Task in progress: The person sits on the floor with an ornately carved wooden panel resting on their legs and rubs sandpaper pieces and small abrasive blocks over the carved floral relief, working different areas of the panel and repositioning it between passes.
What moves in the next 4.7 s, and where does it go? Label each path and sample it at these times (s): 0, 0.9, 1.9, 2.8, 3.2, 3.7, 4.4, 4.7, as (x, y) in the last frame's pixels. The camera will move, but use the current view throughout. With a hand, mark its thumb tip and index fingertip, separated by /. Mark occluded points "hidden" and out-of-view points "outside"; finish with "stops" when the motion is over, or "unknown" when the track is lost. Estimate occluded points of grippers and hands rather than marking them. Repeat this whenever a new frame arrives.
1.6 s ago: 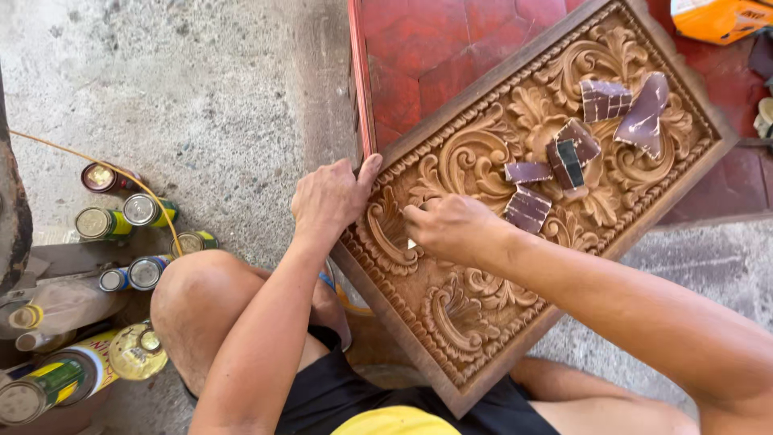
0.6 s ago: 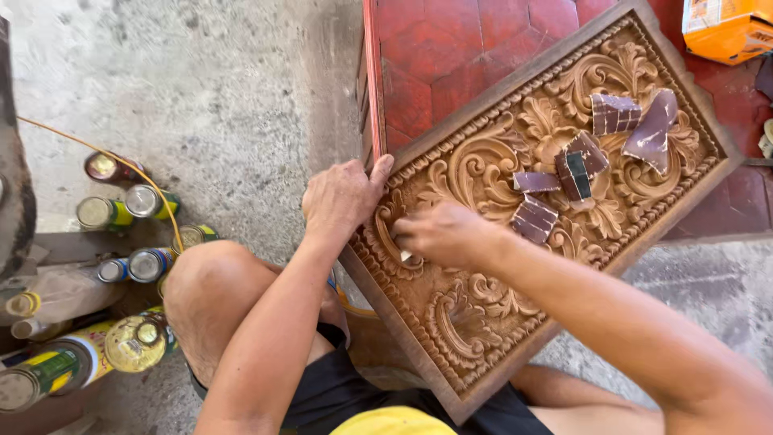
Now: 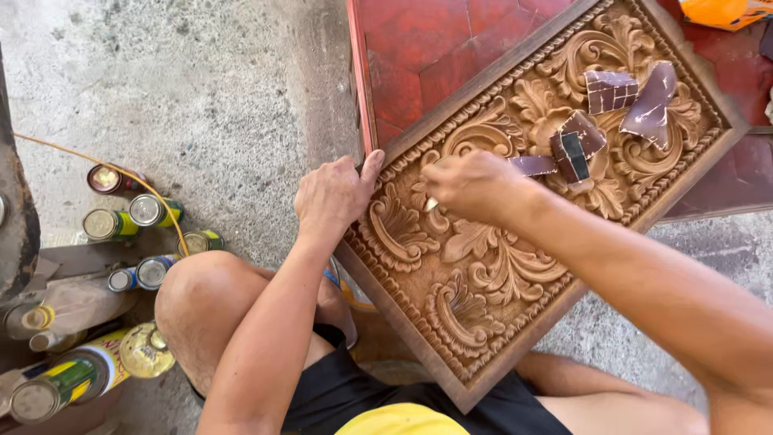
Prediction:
carved wooden panel: (541, 187) (541, 187) (541, 187) (541, 187) (541, 187) (543, 191) (492, 201) (481, 161)
folded brown sandpaper piece: (431, 203) (419, 223) (517, 234) (584, 305) (574, 303) (579, 309) (563, 318) (579, 240)
left hand: (379, 153)/(350, 181) (379, 150)/(352, 180) (382, 180)/(388, 166) (367, 152)/(362, 149) (397, 185)/(404, 172) (360, 159)/(363, 157) (288, 251)/(293, 250) (301, 279)/(307, 275)
right hand: (443, 210)/(430, 196) (431, 233)/(415, 211) (514, 253)/(513, 234) (578, 301)/(577, 293) (568, 301)/(567, 292) (570, 306)/(572, 293) (555, 321)/(560, 310) (569, 245)/(570, 229)

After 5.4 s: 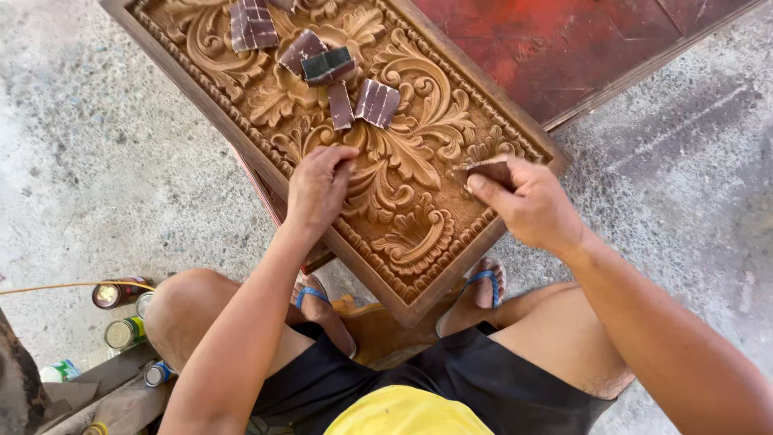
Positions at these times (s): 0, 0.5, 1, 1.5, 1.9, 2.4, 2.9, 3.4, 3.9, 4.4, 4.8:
folded brown sandpaper piece: (488, 174) (468, 170) (457, 164) (363, 208) (379, 247) (391, 253) (386, 254) (393, 240) (391, 232) (379, 220) (398, 234)
left hand: (351, 162)/(349, 141) (339, 177)/(336, 173) (412, 160)/(403, 152) (384, 212)/(373, 207) (377, 245)/(383, 235) (377, 246)/(377, 242) (373, 251)/(371, 245) (371, 234)/(361, 229) (379, 229)/(383, 229) (382, 225)/(394, 208) (382, 235)/(400, 213)
right hand: (475, 182)/(470, 178) (461, 176)/(449, 170) (456, 168)/(446, 163) (441, 181)/(452, 166) (424, 205)/(431, 176) (427, 210)/(431, 182) (430, 222)/(429, 183) (429, 222)/(432, 183) stops

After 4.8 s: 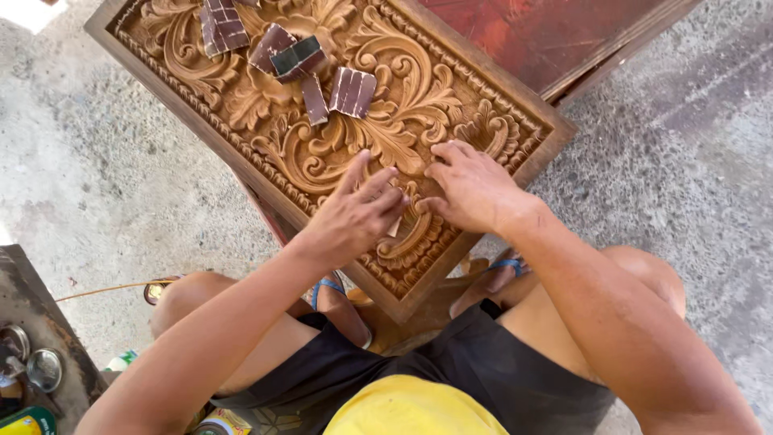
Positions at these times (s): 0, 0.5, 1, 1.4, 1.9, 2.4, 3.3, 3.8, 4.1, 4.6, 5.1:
folded brown sandpaper piece: (394, 224) (369, 229) (382, 243) (396, 238) (410, 215) (364, 234) (376, 233) (366, 249) (362, 254) (354, 258) (368, 218)
left hand: (376, 226)/(394, 202) (356, 228)/(381, 214) (373, 239)/(381, 224) (390, 243)/(393, 235) (418, 221)/(404, 228) (376, 243)/(352, 249) (369, 253)/(361, 259) (368, 260)/(361, 260) (372, 256)/(368, 256) (365, 262)/(359, 260) (369, 239)/(350, 238)
right hand: (429, 205)/(430, 171) (431, 208)/(430, 173) (444, 185)/(443, 159) (454, 177)/(452, 154) (426, 214)/(434, 145) (430, 277)/(397, 193) (419, 281)/(387, 197) stops

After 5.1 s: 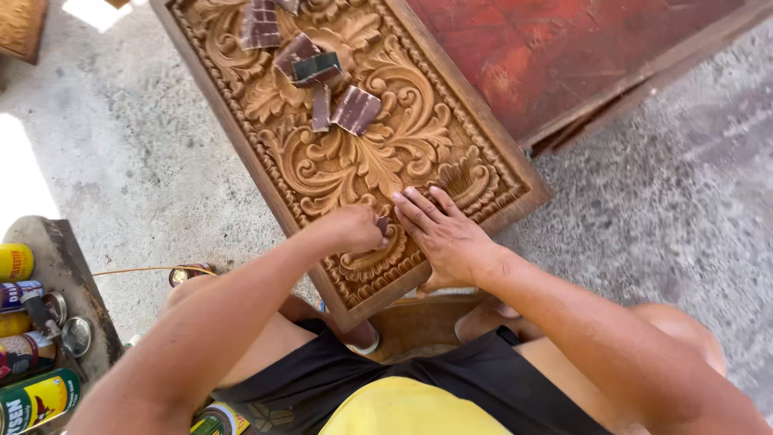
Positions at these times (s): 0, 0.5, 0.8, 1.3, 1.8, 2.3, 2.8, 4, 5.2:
folded brown sandpaper piece: (382, 226) (382, 227) (389, 221) (386, 223) (426, 240) (480, 265) (443, 252) (408, 253) (403, 253)
left hand: (380, 247)/(362, 244) (371, 243)/(371, 226) (379, 244)/(379, 223) (378, 239)/(378, 218) (376, 262)/(373, 248) (401, 259)/(386, 258) (373, 187)/(360, 193) (362, 144)/(326, 117) (351, 145)/(315, 119)
right hand: (425, 297)/(400, 210) (425, 296)/(400, 209) (427, 295)/(400, 208) (427, 294)/(400, 207) (429, 294)/(402, 210) (480, 279)/(462, 261) (430, 272)/(435, 271) (420, 251)/(427, 252) (417, 255)/(424, 257)

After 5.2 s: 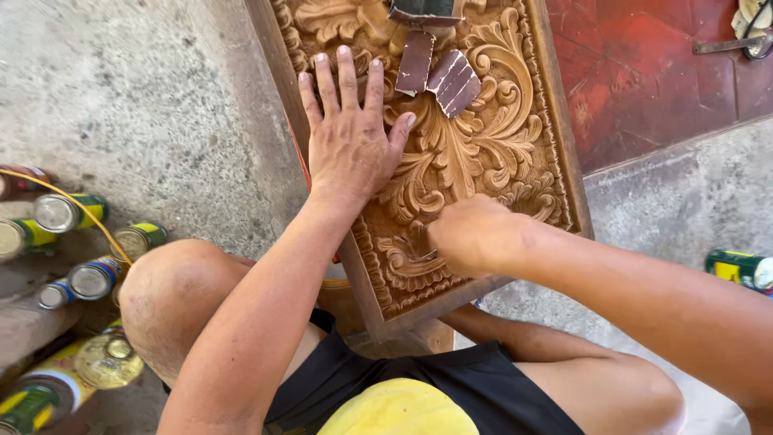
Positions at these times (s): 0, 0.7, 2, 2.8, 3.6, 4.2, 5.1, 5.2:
folded brown sandpaper piece: (428, 251) (417, 241) (411, 243) (414, 231) (416, 244) (405, 237) (562, 235) (557, 240)
left hand: (409, 112)/(368, 55) (408, 113)/(370, 58) (407, 116)/(370, 60) (405, 114)/(367, 59) (410, 112)/(373, 56) (402, 110)/(363, 56) (389, 224)/(383, 216) (381, 229)/(378, 220)
right hand: (449, 260)/(448, 261) (447, 246)/(456, 249) (426, 261)/(438, 258) (427, 250)/(443, 254) (434, 259)/(446, 259) (431, 246)/(439, 243) (548, 246)/(549, 232) (551, 251)/(549, 235)

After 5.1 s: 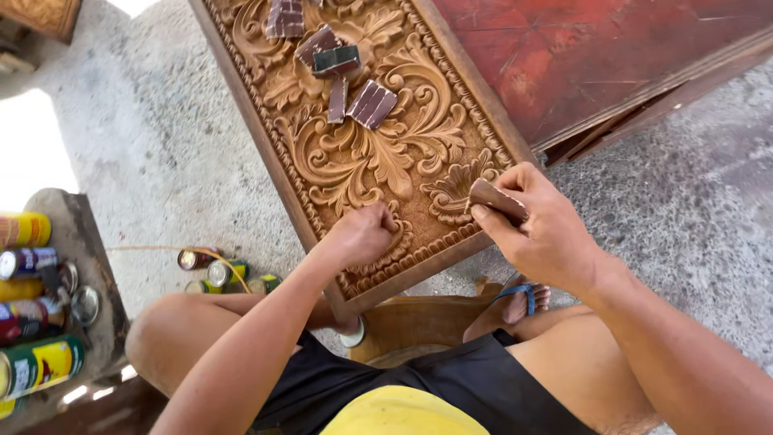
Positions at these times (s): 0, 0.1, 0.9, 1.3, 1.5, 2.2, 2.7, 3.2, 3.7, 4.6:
folded brown sandpaper piece: (498, 202) (497, 208) (367, 195) (354, 238) (355, 245) (370, 238) (372, 232) (369, 239) (375, 238) (374, 233)
left hand: (382, 234)/(381, 229) (375, 239)/(378, 233) (367, 195)/(357, 198) (365, 241)/(358, 242) (358, 253)/(349, 250) (365, 248)/(355, 247) (384, 246)/(370, 244) (386, 245)/(357, 248) (380, 246)/(362, 254) (383, 250)/(377, 248)
right hand: (482, 215)/(487, 202) (490, 220)/(490, 206) (390, 207)/(396, 222) (413, 179)/(416, 144) (412, 185)/(414, 148) stops

